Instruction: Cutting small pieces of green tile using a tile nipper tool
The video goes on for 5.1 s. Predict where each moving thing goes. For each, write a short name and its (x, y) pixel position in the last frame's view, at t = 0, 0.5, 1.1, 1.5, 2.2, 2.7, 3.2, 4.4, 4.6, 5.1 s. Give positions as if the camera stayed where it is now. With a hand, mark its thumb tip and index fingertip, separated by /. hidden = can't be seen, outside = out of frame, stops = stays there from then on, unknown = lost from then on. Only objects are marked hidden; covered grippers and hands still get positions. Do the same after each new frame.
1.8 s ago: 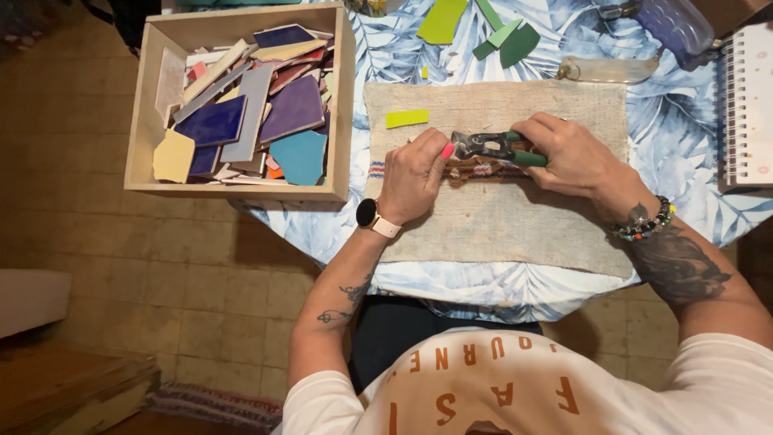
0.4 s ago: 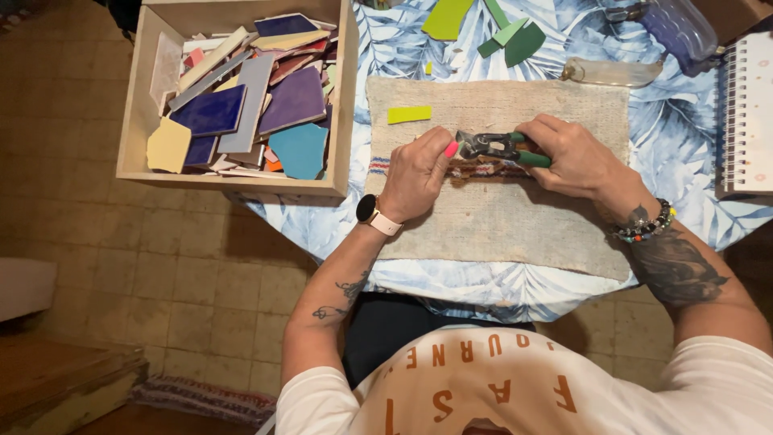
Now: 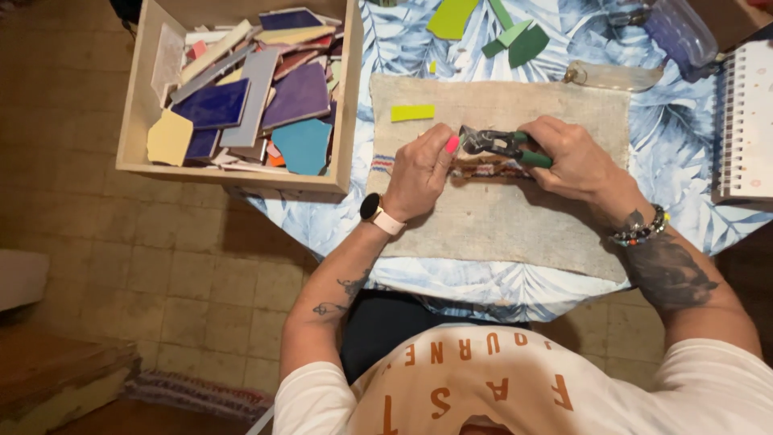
green-handled tile nippers: (507, 145) (504, 153) (498, 155) (520, 144) (514, 156) (513, 160) (512, 163) (509, 168) stops
tiny light green tile piece: hidden (466, 135) (463, 131) (463, 137) (462, 148) (464, 149) (464, 149) (463, 155) stops
right hand: (520, 167)/(518, 138) (519, 169)/(516, 139) (513, 174)/(510, 143) (547, 154)/(547, 146) (543, 166)/(530, 144) (543, 177)/(528, 149) (538, 185)/(531, 156) (532, 191)/(525, 160) stops

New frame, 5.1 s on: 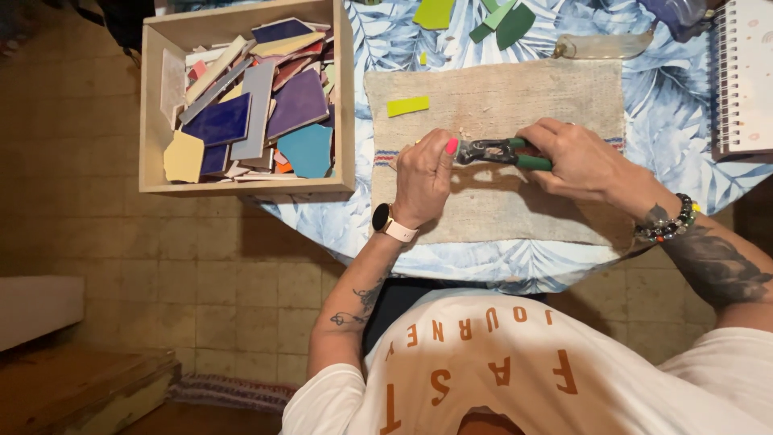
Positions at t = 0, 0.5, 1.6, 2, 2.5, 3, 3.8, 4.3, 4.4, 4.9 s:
green-handled tile nippers: (507, 152) (507, 154) (507, 154) (507, 157) (506, 155) (507, 156) (508, 157) (511, 158) (514, 156) (562, 137)
left hand: (452, 143)/(452, 159) (452, 142)/(454, 161) (456, 148)/(453, 162) (455, 149)/(455, 166) (452, 155)/(450, 167) (455, 158)/(451, 170) (456, 162)/(449, 173) (454, 165)/(451, 177) (453, 168)/(453, 179) (458, 172)/(453, 178)
right hand: (527, 173)/(521, 141) (527, 175)/(532, 157) (524, 174)/(522, 146) (524, 173)/(523, 150) (530, 178)/(518, 143) (531, 177)/(520, 144) (527, 178)/(524, 148) (527, 182)/(523, 149) (532, 170)/(526, 149) (541, 164)/(582, 124)

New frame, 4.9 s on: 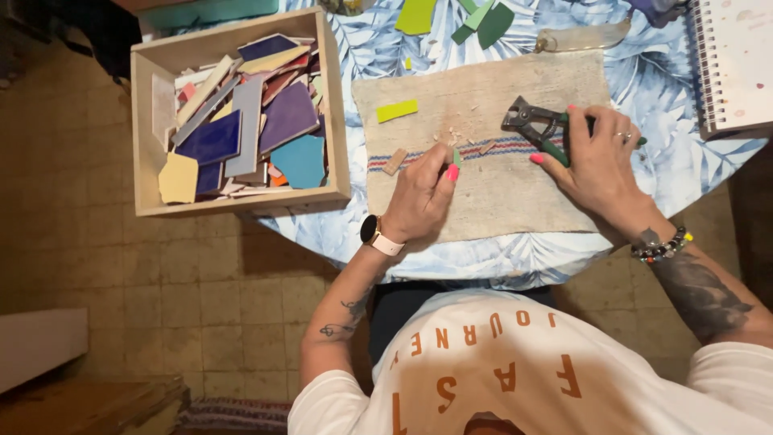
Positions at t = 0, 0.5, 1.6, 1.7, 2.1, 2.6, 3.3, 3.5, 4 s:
tiny light green tile piece: (457, 155) (462, 140) (412, 57) (412, 57) (413, 57) (411, 57) (419, 67) stops
left hand: (452, 168)/(448, 175) (457, 143)/(450, 151) (438, 155)/(437, 147) (440, 156)/(438, 147) (440, 154)/(438, 149) (441, 155)/(439, 149) (468, 245)/(453, 177) (445, 247)/(427, 187) (429, 235)/(440, 205)
right hand: (534, 155)/(571, 113) (501, 150)/(496, 112) (425, 71)/(423, 43) (422, 72)/(426, 49) (419, 71)/(423, 52) (417, 70)/(421, 52) (468, 238)/(457, 173) (444, 264)/(434, 210) (499, 161)/(492, 147)

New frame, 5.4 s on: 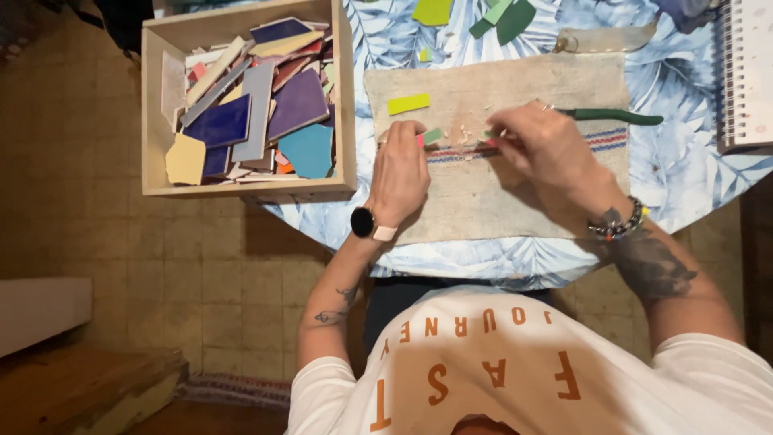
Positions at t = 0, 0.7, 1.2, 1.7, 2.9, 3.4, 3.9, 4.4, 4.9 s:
green-handled tile nippers: (580, 122) (580, 122) (580, 122) (580, 122) (580, 114) (720, 94) (599, 133) (596, 133) (525, 124)
light green rectangular tile piece: (431, 137) (485, 90) stops
small light green tile sliver: (492, 134) (517, 81) (524, 87) stops
long green tile strip: outside outside outside outside outside (479, 60) (475, 130) (453, 154) (448, 151)
left hand: (419, 145)/(424, 132) (465, 98)/(479, 87) (479, 114)/(477, 103) (480, 126)/(480, 93) (427, 125)/(444, 105) (443, 97)/(444, 93) (475, 139)/(466, 126) (463, 156)/(468, 145) (461, 153)/(462, 152)
right hand: (492, 143)/(489, 123) (524, 87)/(527, 65) outside unknown

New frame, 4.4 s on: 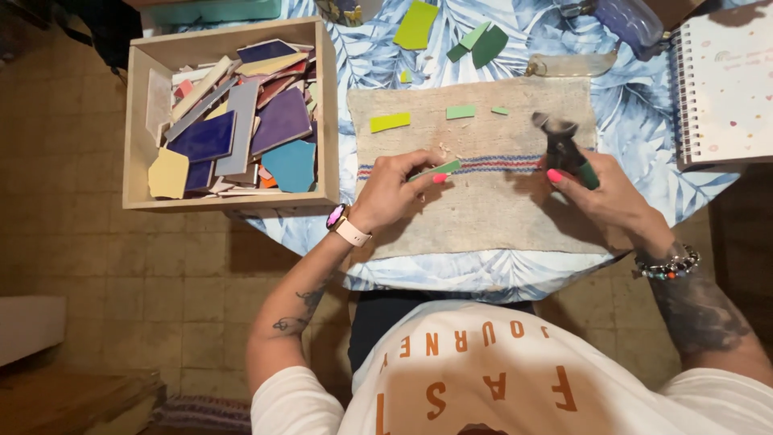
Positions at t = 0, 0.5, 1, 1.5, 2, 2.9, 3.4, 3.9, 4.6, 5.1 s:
green-handled tile nippers: (568, 155) (501, 147) (499, 158) (500, 161) (502, 163) (494, 168) (492, 166) (489, 158) (522, 142) (521, 126)
long green tile strip: (436, 172) (428, 173) (430, 178) (432, 181) (435, 182) (429, 183) (430, 183) (420, 175) (398, 169) (398, 169)
left hand: (443, 174)/(448, 164) (440, 172)/(441, 171) (443, 178)/(442, 179) (447, 181)/(443, 187) (448, 182)/(445, 188) (440, 183)/(437, 190) (441, 183)/(436, 188) (424, 175)/(420, 174) (464, 204)/(457, 198) (459, 186)/(462, 186)
right hand: (551, 176)/(548, 177) (532, 151)/(531, 138) (530, 158)/(528, 150) (531, 163)/(530, 155) (532, 166)/(536, 162) (521, 176)/(526, 162) (521, 172)/(527, 156) (515, 155)/(528, 143) (541, 154)/(554, 144) (538, 138)/(552, 128)

